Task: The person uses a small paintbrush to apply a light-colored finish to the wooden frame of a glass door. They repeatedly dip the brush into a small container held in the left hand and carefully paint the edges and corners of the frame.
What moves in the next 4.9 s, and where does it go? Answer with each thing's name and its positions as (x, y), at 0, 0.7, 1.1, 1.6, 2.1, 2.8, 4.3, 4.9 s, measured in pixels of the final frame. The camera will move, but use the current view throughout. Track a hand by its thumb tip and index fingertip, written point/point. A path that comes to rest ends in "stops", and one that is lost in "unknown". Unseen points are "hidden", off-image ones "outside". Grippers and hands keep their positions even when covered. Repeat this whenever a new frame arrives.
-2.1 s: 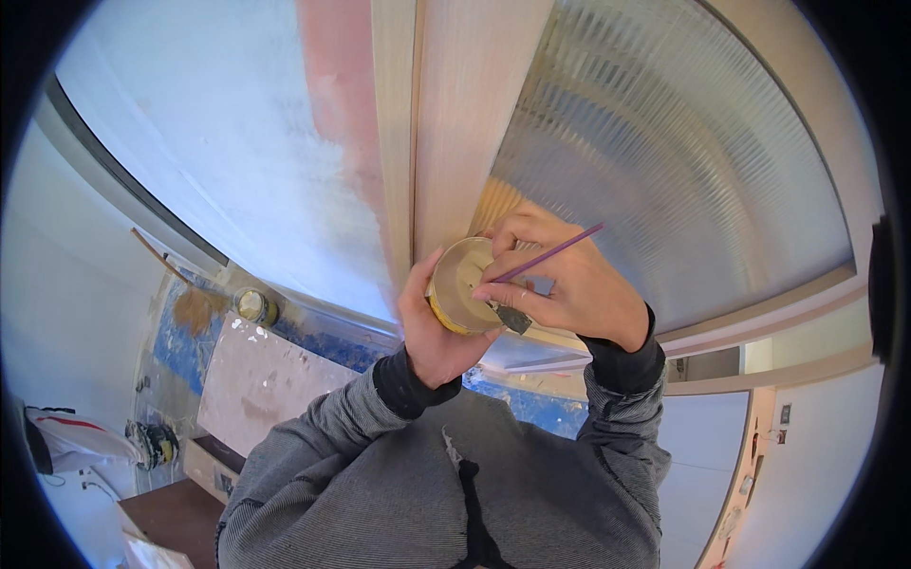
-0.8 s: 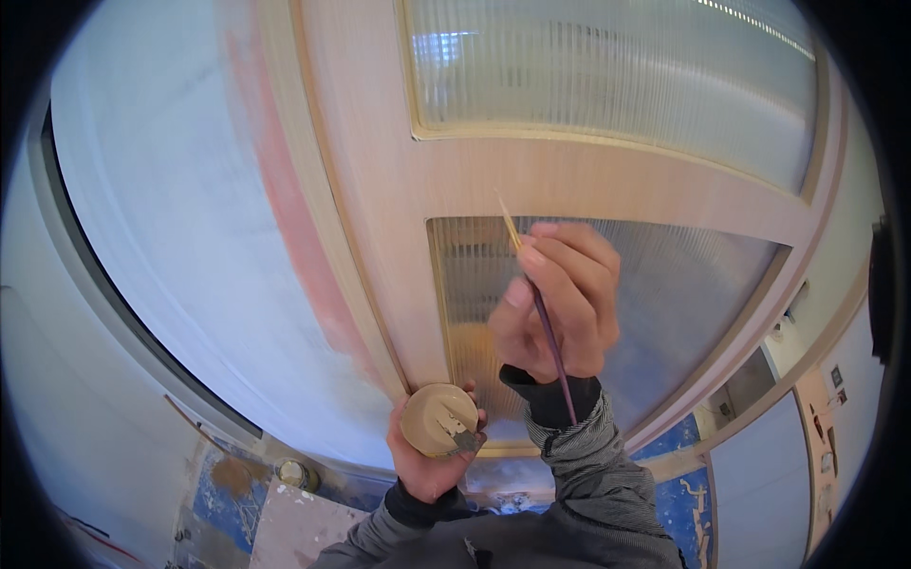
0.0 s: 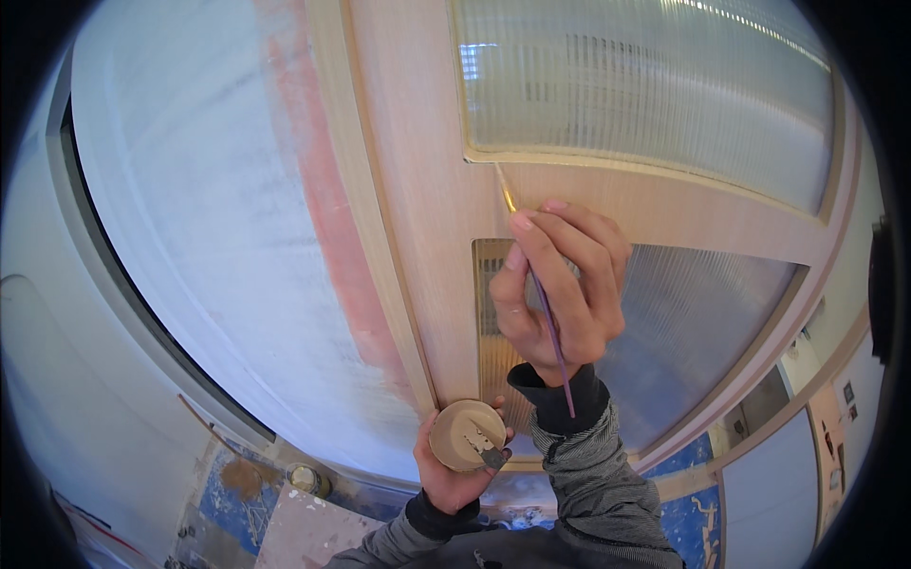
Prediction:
small purple-handled paintbrush: (539, 292) (544, 292) (545, 295) (550, 296) (560, 299) (546, 299) (535, 303) (522, 303)
right hand: (516, 250)/(515, 219) (528, 248)/(523, 221) (525, 250)/(524, 222) (532, 247)/(533, 222) (543, 248)/(551, 221) (526, 252)/(528, 225) (498, 247)/(508, 222) (504, 259)/(495, 232)

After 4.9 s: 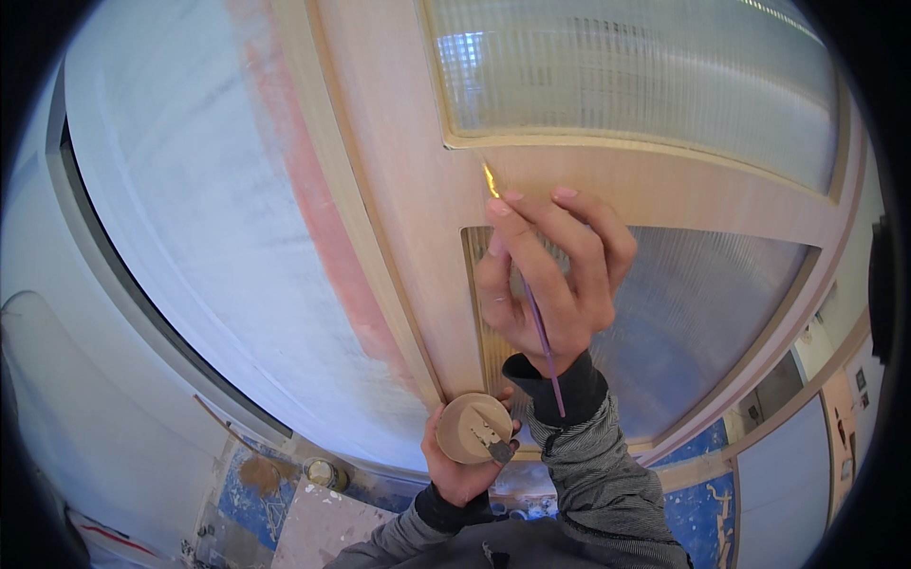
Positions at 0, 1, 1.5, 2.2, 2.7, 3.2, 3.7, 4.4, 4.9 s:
small purple-handled paintbrush: (525, 284) (585, 288) (602, 401) (604, 472) (604, 469) (587, 461) (589, 472) (570, 486) (570, 487)
small round container of beige finish: (474, 428) (469, 426) (436, 411) hidden hidden hidden hidden (429, 422) (432, 423)
left hand: (439, 408)/(490, 391) (433, 407)/(488, 391) (417, 396)/(463, 383) (458, 389)/(482, 376) (482, 402)/(503, 391) (422, 376)/(429, 365) (413, 378)/(423, 374) (416, 405)/(449, 385) (420, 407)/(453, 388)
right hand: (505, 240)/(493, 210) (570, 234)/(578, 212) (529, 339)/(541, 334) (608, 449)/(619, 445) (602, 446)/(613, 441) (583, 441)/(595, 436) (585, 450)/(598, 447) (564, 457)/(570, 449) (564, 460)/(570, 452)

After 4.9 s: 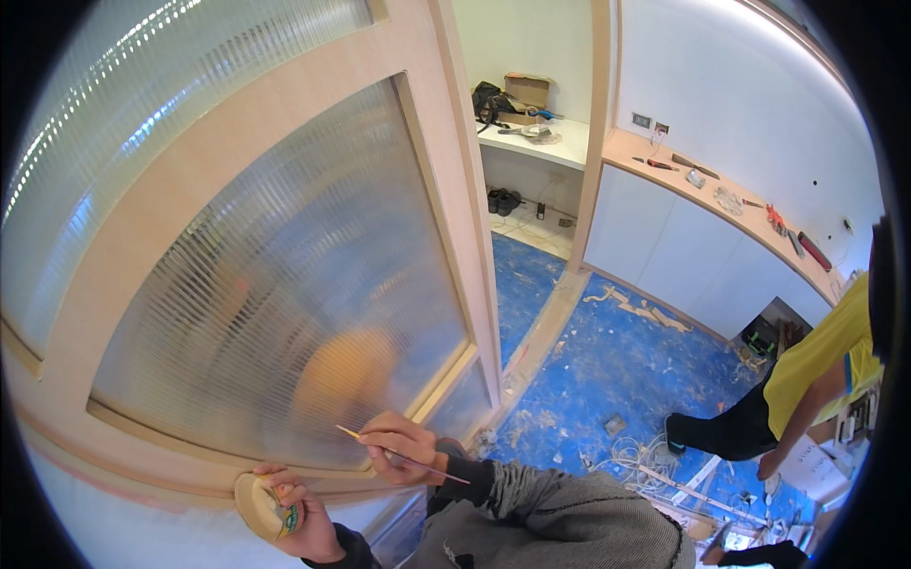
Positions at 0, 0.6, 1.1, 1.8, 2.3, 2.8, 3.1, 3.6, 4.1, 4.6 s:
small purple-handled paintbrush: (401, 455) (403, 457) (405, 459) (514, 440) (637, 342) (675, 282) (643, 228) (564, 145) (480, 126) (395, 135)
small round container of beige finish: (266, 506) (266, 506) (264, 505) (381, 470) (526, 378) (589, 275) (564, 222) (524, 159) (467, 142) (390, 150)
left hand: (246, 504)/(249, 469) (246, 506)/(248, 469) (241, 502)/(247, 469) (347, 453)/(390, 435) (487, 362)/(534, 346) (561, 260)/(589, 255) (540, 214)/(563, 207) (505, 156)/(521, 149) (454, 153)/(460, 143) (379, 162)/(382, 156)
right hand: (372, 441)/(364, 435) (373, 443)/(366, 438) (374, 445)/(368, 442) (493, 423)/(492, 415) (629, 333)/(617, 322) (676, 272)/(661, 263) (644, 223)/(630, 214) (559, 142)/(550, 139) (479, 133)/(462, 127) (397, 148)/(377, 136)

